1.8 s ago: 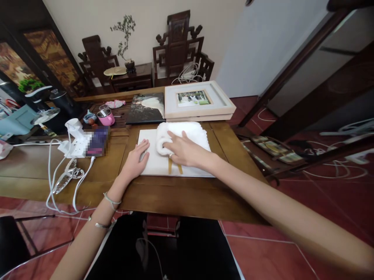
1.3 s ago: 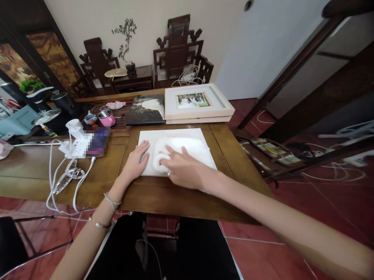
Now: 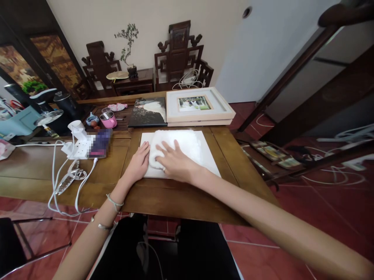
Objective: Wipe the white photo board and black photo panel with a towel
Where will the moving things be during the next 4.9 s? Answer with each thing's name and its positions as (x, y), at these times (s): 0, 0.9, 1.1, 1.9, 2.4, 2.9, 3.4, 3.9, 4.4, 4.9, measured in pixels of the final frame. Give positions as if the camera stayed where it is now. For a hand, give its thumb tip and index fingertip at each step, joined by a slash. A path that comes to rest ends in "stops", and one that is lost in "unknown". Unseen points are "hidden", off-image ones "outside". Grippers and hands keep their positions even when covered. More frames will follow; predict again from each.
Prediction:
white fluffy towel: (175, 149) (171, 166) (188, 163) (202, 139) (215, 163) (202, 140) (217, 166) (207, 149) (209, 155) (195, 166)
left hand: (149, 155)/(154, 145) (145, 147)/(148, 138) (156, 157)/(156, 146) (152, 158)/(152, 148) (151, 156)/(151, 145) stops
right hand: (166, 166)/(156, 160) (170, 191)/(158, 191) (184, 181)/(174, 180) (188, 141)/(185, 143) (215, 181)/(205, 183) (196, 146)/(192, 147) (218, 183)/(204, 183) (202, 160)/(196, 161) (206, 166)/(199, 168) (192, 190)/(177, 187)

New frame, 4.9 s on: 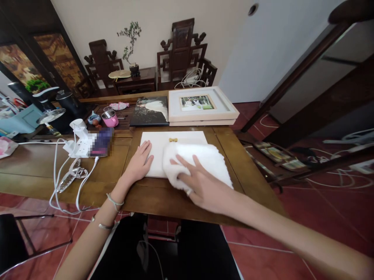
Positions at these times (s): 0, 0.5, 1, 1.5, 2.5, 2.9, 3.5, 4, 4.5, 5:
white fluffy towel: (196, 166) (186, 141) (187, 173) (178, 138) (174, 142) (182, 173) (166, 152) (176, 141) (178, 135) (220, 168)
left hand: (153, 156)/(153, 144) (152, 155)/(153, 144) (152, 156)/(152, 145) (152, 155)/(153, 145) (150, 154)/(154, 145) (149, 154)/(153, 145) (141, 147)/(146, 136) (151, 154)/(154, 145) stops
right hand: (193, 190)/(178, 187) (178, 153)/(168, 151) (178, 200)/(165, 191) (169, 148)/(159, 142) (165, 155)/(155, 149) (184, 197)/(167, 198) (159, 170)/(148, 167) (171, 152)/(162, 150) (162, 131)/(161, 134) (227, 190)/(208, 185)

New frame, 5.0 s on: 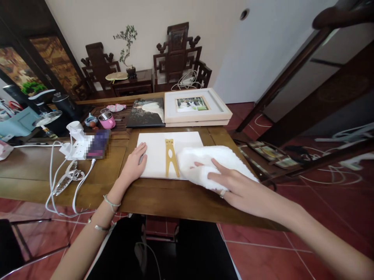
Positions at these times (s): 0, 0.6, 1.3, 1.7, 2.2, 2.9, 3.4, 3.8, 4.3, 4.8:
white fluffy towel: (214, 168) (200, 138) (203, 144) (204, 160) (203, 154) (194, 180) (180, 145) (183, 179) (170, 146) (174, 160)
right hand: (221, 189)/(203, 185) (196, 143)/(191, 144) (197, 149)/(194, 152) (200, 173)/(188, 174) (199, 157)/(193, 160) (199, 206)/(180, 204) (174, 159)/(161, 156) (181, 208)/(163, 202) (162, 160)/(152, 154) (170, 173)/(158, 170)

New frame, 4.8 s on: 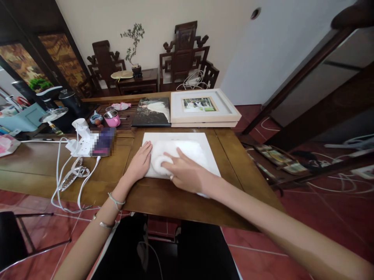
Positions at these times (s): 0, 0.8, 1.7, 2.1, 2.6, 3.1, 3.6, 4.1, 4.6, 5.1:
white fluffy towel: (180, 160) (182, 168) (179, 146) (168, 138) (215, 159) (206, 139) (224, 187) (207, 138) (222, 179) (193, 142)
right hand: (175, 173)/(163, 169) (184, 188)/(168, 188) (171, 153)/(164, 153) (153, 135)/(152, 138) (218, 174)/(204, 175) (201, 145)/(197, 148) (244, 216)/(225, 218) (199, 139)/(201, 142) (240, 205)/(224, 204) (183, 145)/(178, 149)

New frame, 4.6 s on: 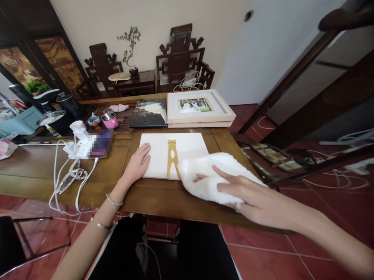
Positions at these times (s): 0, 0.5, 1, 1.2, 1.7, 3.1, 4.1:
white fluffy towel: (219, 178) (190, 142) (192, 177) (186, 154) (180, 166) (171, 143) (160, 135)
right hand: (236, 203)/(220, 203) (180, 146)/(175, 149) (192, 204)/(174, 200) (179, 165)/(167, 162) (171, 189)/(159, 183) (159, 155)/(153, 150) (148, 137)/(147, 138)

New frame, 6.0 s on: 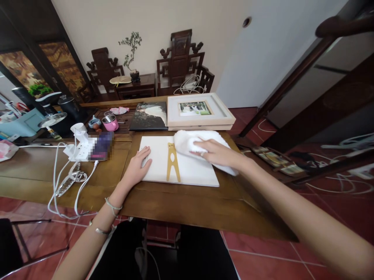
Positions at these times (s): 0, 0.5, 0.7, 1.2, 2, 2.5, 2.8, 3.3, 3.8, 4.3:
white fluffy towel: (204, 148) (219, 182) (222, 181) (191, 156) (177, 150) (179, 155) (174, 147) (178, 164) (165, 168) (173, 143)
left hand: (152, 160)/(154, 151) (151, 160)/(153, 151) (151, 160)/(153, 151) (152, 160)/(153, 150) (151, 159)/(153, 150) (150, 158)/(154, 150) (149, 159)/(154, 150) (149, 159)/(154, 150) (139, 149)/(144, 140) (151, 160)/(154, 150)
right hand: (200, 154)/(193, 156) (229, 204)/(212, 206) (225, 193)/(211, 194) (183, 168)/(172, 167) (174, 169)/(159, 162) (176, 171)/(161, 166) (167, 164)/(157, 157) (176, 185)/(163, 180) (160, 191)/(149, 187) (167, 155)/(157, 154)

